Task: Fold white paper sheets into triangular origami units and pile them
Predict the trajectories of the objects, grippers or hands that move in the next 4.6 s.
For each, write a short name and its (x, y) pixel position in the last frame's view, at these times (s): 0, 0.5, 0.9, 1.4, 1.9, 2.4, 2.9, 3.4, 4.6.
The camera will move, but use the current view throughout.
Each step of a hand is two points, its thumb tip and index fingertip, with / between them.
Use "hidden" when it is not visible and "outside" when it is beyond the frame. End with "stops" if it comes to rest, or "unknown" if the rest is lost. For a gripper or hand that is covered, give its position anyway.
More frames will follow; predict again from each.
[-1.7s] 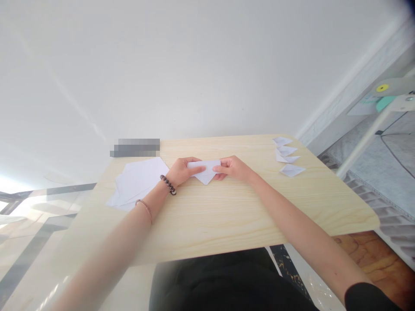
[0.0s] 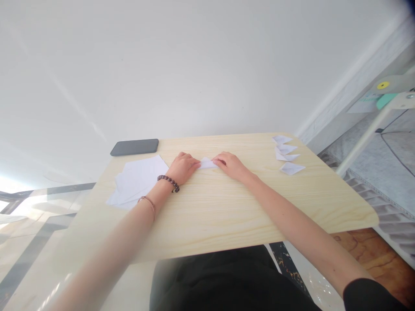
right hand: (216, 161)/(212, 164) (217, 163)/(213, 161) (210, 164)/(212, 156) (213, 166)/(214, 153) (224, 166)/(217, 153) (218, 166)/(213, 162) (213, 164)/(210, 166) (209, 165)/(207, 165) (223, 157)/(220, 159)

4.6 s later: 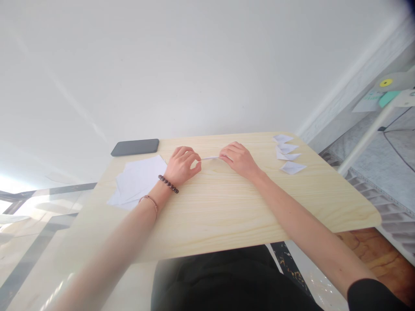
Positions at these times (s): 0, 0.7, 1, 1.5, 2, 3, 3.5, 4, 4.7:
folded white origami paper: (210, 159) (208, 163) (217, 156) (208, 164) (203, 155) (205, 159) (207, 161) (205, 159) (207, 163)
left hand: (198, 163)/(199, 161) (201, 164)/(203, 164) (196, 162)/(197, 162) (204, 165)/(206, 165) (196, 159)/(197, 158) (202, 163)/(202, 154) (202, 162)/(202, 162) (201, 163)/(203, 157) (205, 166)/(208, 163)
right hand: (223, 157)/(220, 159) (216, 161)/(215, 162) (226, 155)/(224, 157) (213, 165)/(212, 166) (218, 162)/(222, 162) (217, 158)/(215, 160) (216, 157)/(215, 163) (214, 161)/(211, 157) (212, 164)/(210, 165)

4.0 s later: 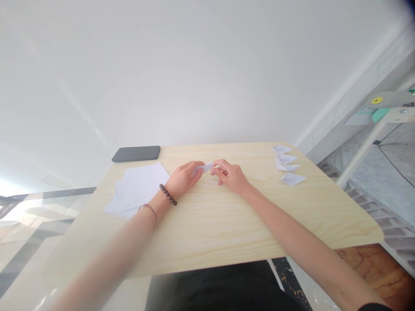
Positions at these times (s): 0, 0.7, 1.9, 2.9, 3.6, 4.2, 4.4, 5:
folded white origami paper: (206, 168) (208, 172) (206, 168) (195, 182) stops
left hand: (202, 171)/(204, 166) (206, 175)/(209, 172) (202, 172)/(207, 162) (205, 171)/(205, 174) stops
right hand: (215, 170)/(212, 166) (213, 173)/(211, 174) (217, 168)/(212, 165) (213, 176)/(209, 174) (213, 176)/(210, 176) (213, 179)/(213, 184) stops

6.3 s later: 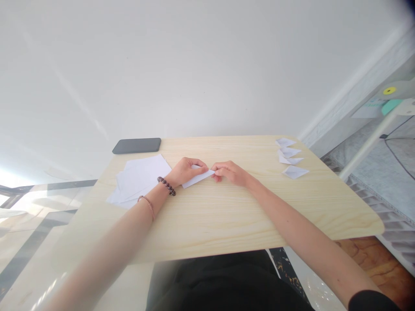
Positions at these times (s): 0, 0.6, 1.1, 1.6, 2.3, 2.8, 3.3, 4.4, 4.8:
folded white origami paper: (198, 177) (200, 175) (212, 160) (214, 162) stops
left hand: (209, 169)/(207, 172) (208, 167)/(208, 161) (205, 161)/(202, 158) (206, 163)/(205, 162) (206, 162)/(206, 159) (207, 165)/(209, 163) (207, 166)/(206, 165) (206, 165)/(206, 163) (208, 165)/(204, 165)
right hand: (217, 173)/(214, 179) (215, 170)/(216, 175) (220, 162)/(218, 161) (220, 165)/(219, 164) (219, 165)/(219, 165) stops

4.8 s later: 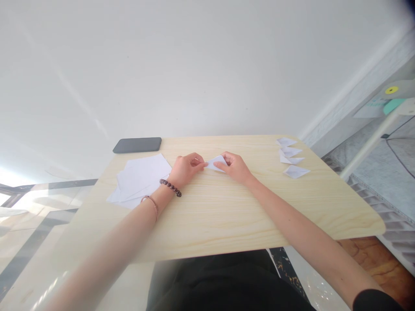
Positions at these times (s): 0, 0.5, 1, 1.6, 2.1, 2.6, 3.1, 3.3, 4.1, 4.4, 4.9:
folded white origami paper: (215, 163) (215, 164) (215, 165) (211, 157) (211, 159) (209, 161) (208, 167) (208, 167) (209, 163) stops
left hand: (208, 164)/(205, 165) (208, 164)/(207, 163) (208, 166)/(207, 169) (205, 161)/(203, 163) (206, 162)/(205, 168) (208, 163)/(205, 172) (208, 165)/(200, 174) (209, 164)/(206, 170) (206, 162)/(210, 162) (208, 165)/(206, 153) (214, 171)/(208, 154)
right hand: (217, 164)/(218, 164) (217, 165)/(217, 165) (216, 166)/(216, 166) (218, 160)/(215, 159) (220, 158)/(215, 163) (218, 161)/(215, 168) (214, 166)/(216, 176) (215, 166)/(217, 176) (218, 160)/(215, 163) (218, 160)/(215, 159) (216, 167)/(214, 157)

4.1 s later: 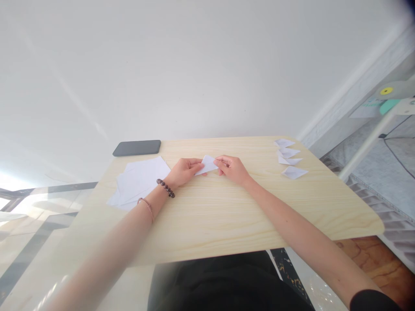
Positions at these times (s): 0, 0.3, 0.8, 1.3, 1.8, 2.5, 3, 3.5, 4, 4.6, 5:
left hand: (205, 164)/(208, 164) (206, 167)/(205, 155) (212, 173)/(207, 156) (213, 173)/(207, 157) (213, 173)/(207, 157) (212, 173)/(207, 156) (213, 172)/(207, 156) (214, 173)/(210, 157) (208, 159)/(209, 173) (203, 159)/(204, 169) (203, 160)/(208, 163)
right hand: (216, 162)/(213, 165) (216, 162)/(214, 161) (214, 169)/(213, 158) (214, 169)/(212, 163) (214, 169)/(212, 164) (213, 169)/(211, 164) (214, 169)/(211, 164) (216, 167)/(216, 167) (211, 171)/(213, 171) (216, 170)/(209, 169) (217, 169)/(211, 169)

